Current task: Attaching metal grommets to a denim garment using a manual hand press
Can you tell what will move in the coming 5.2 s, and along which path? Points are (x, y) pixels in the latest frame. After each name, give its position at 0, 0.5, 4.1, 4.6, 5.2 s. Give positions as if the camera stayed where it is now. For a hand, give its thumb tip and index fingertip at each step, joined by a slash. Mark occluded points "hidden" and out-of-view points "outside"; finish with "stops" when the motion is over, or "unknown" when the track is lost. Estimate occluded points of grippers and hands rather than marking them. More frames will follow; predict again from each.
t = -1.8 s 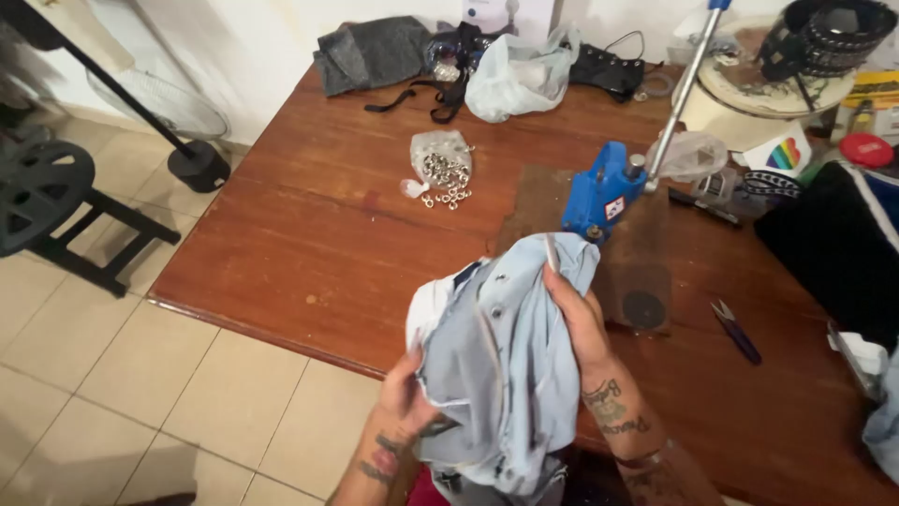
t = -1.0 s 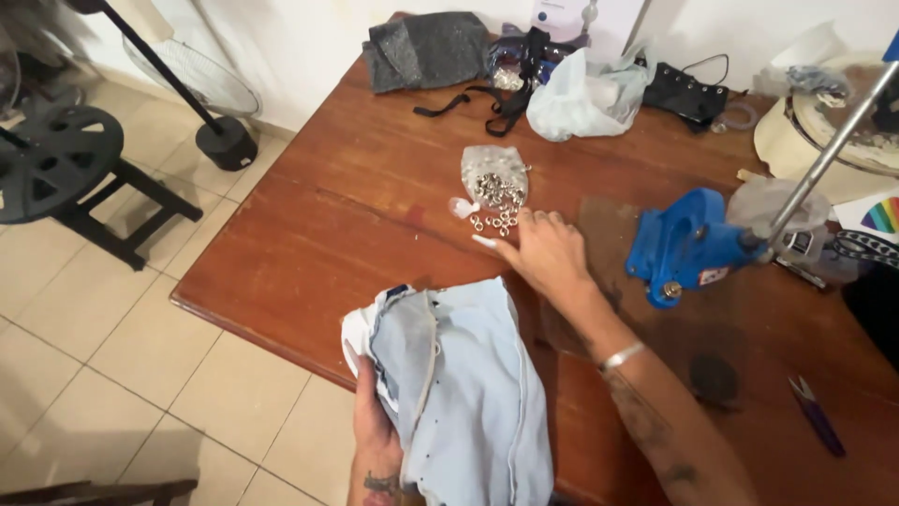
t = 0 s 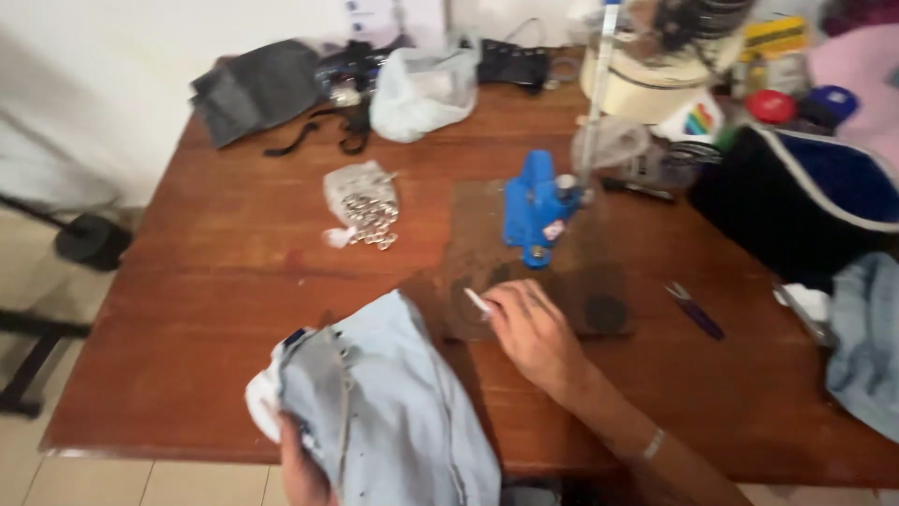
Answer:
clear plastic bag of washers: (610, 143) (610, 143) (614, 150) (632, 141) (636, 144)
right hand: (494, 306)/(488, 300) (566, 273)/(574, 264) (620, 154)/(610, 153) (680, 138)/(676, 134) (612, 239)/(598, 236)

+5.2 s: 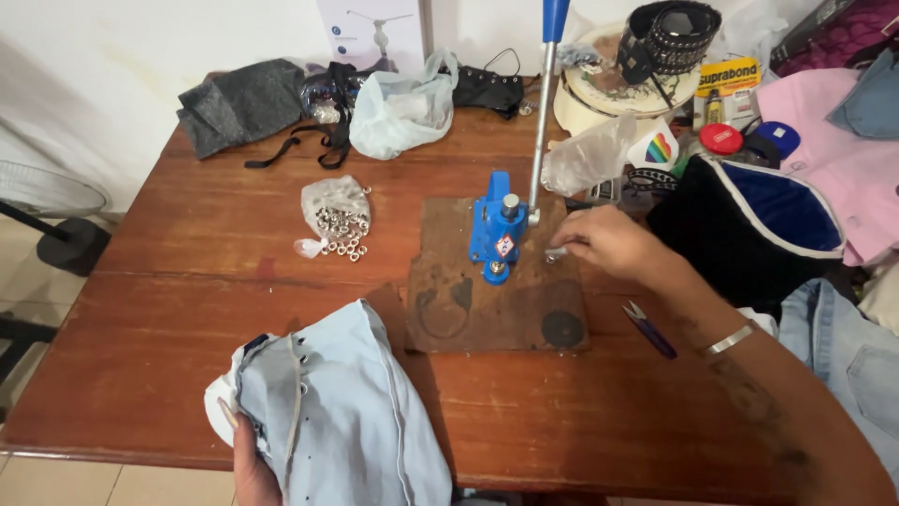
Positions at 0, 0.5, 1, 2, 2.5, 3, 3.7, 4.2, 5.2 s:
light blue denim garment: (337, 410) (337, 408) (334, 410) (431, 486) (502, 482) (488, 409) (493, 359) (501, 328) (493, 356)
thin silver washer: (553, 254) (550, 235) (546, 214) (546, 214) (546, 214) (546, 214) (546, 214) hidden hidden
thin silver washer: (549, 259) (544, 239) (540, 219) (540, 219) (540, 219) (540, 219) (540, 219) hidden hidden
left hand: (237, 412)/(266, 384) (239, 414)/(261, 393) (242, 413)/(274, 390) outside/(352, 405) outside/(418, 384) (450, 333)/(449, 320) (457, 271)/(456, 263) (466, 214)/(461, 211) (479, 298)/(455, 316)
right hand: (566, 249)/(553, 247) (542, 304)/(538, 253) (572, 217)/(560, 200) (510, 440)/(505, 422) (587, 460)/(572, 391) (557, 347)/(538, 324) (553, 268)/(546, 264) (548, 197)/(547, 201) (537, 289)/(555, 301)

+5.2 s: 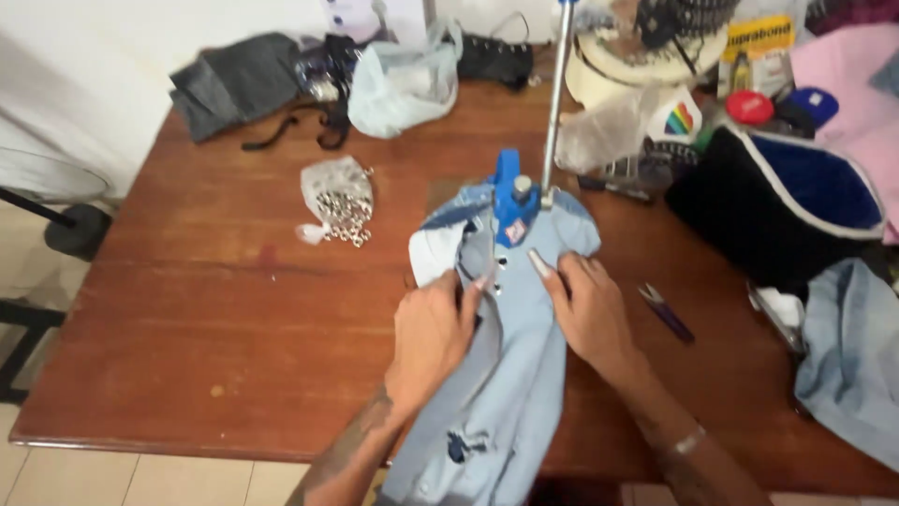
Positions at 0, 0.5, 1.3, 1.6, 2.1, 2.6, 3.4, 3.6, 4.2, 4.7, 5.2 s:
light blue denim garment: (499, 344) (492, 332) (495, 325) (494, 335) (492, 336) (494, 336) (495, 329) (492, 328) (497, 326) (511, 305) (510, 297)
clear plastic bag of washers: (604, 132) (604, 132) (604, 132) (604, 132) (604, 132) (604, 132) (604, 132) (604, 132) (604, 132) (590, 117) (583, 132)
left hand: (483, 285)/(458, 303) (463, 232)/(457, 259) (455, 225)/(439, 229) (491, 273)/(483, 223) (494, 277)/(489, 238) (485, 275)/(490, 259) (502, 261)/(505, 243) (502, 261)/(505, 243) (500, 267)/(501, 248) (498, 269)/(499, 255) (499, 267)/(502, 247)
right hand: (545, 274)/(564, 286) (566, 219)/(575, 240) (559, 177)/(562, 186) (561, 179)/(567, 190) (556, 232)/(561, 208) (529, 268)/(519, 243) (518, 282)/(521, 247) (521, 286)/(524, 246) (612, 206)/(608, 194) (582, 154)/(591, 153) (556, 177)/(568, 158)

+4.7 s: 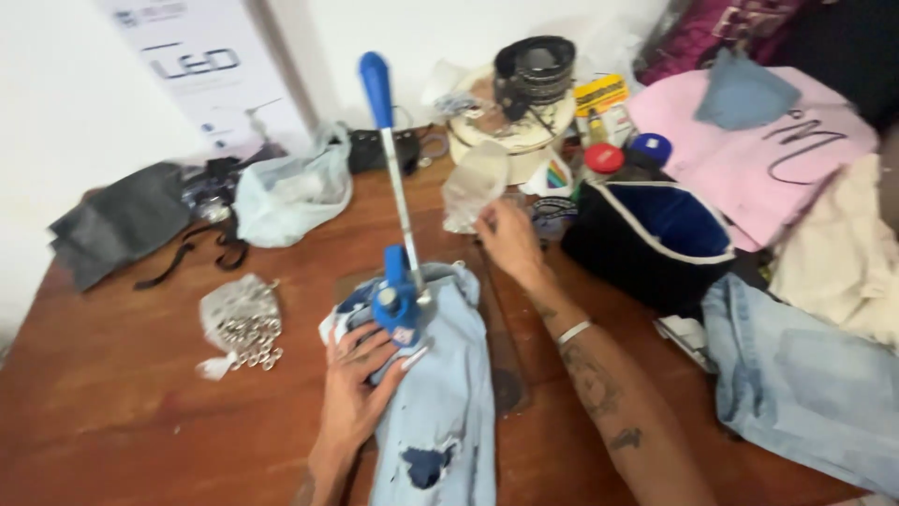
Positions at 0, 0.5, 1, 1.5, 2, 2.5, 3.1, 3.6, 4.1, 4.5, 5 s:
light blue denim garment: (428, 394) (425, 386) (427, 394) (423, 406) (423, 426) (414, 433) stops
clear plastic bag of washers: (473, 187) (465, 206) stops
thin silver washer: hidden hidden (472, 252) (487, 243) (473, 301) hidden hidden hidden hidden hidden hidden
right hand: (478, 219)/(486, 217) (455, 248)/(466, 225) (477, 240)/(495, 252) (490, 237)/(490, 241) (478, 290)/(474, 295) (429, 355)/(442, 353) (482, 310)/(486, 322) (433, 315)/(439, 324) (417, 323)/(436, 324) (418, 322)/(429, 316) (436, 345)/(428, 317)

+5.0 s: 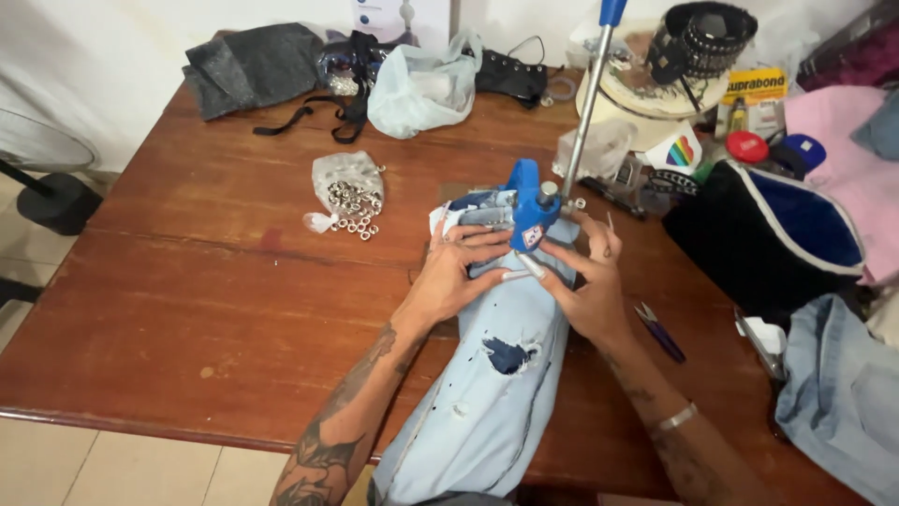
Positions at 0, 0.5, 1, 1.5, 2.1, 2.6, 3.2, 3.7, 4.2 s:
light blue denim garment: (494, 343) (491, 340) (494, 341) (496, 342) (498, 334) (497, 337) (487, 412) (486, 329) (487, 335)
hand press lever with blue grip: (594, 82) (594, 82) (594, 82) (594, 82) (594, 82) (586, 85) (603, 274) (572, 311) (566, 319)
left hand: (509, 278)/(513, 250) (505, 279)/(513, 250) (510, 277)/(515, 252) (512, 279)/(515, 257) (506, 285)/(509, 245) outside (733, 317)/(661, 389) (657, 435)/(572, 435) (633, 442)/(551, 445)
right hand: (536, 269)/(540, 240) (513, 271)/(528, 250) (516, 260)/(520, 245) (517, 262)/(523, 257) (520, 259)/(525, 252) (520, 258)/(522, 249) (531, 249)/(538, 220) (521, 269)/(527, 256) (523, 271)/(524, 256)

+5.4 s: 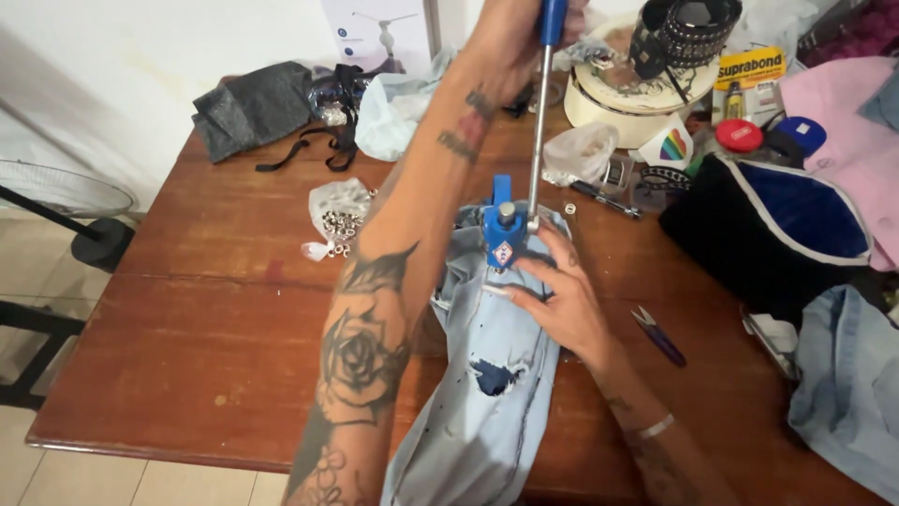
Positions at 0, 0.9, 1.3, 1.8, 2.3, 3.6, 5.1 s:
light blue denim garment: (485, 351) (491, 363) (491, 392) (489, 388) (483, 380) (427, 471) (432, 471)
left hand: outside (441, 235)/(429, 231) (435, 311)/(417, 281) (422, 282)/(422, 289) (417, 246)/(424, 252) (362, 446)/(357, 424) (366, 441)/(362, 417)
right hand: (506, 289)/(512, 260) (552, 233)/(556, 225) (538, 297)/(548, 274) (531, 289)/(528, 284) (546, 268)/(527, 274) (397, 309)/(412, 294) (524, 268)/(521, 291)

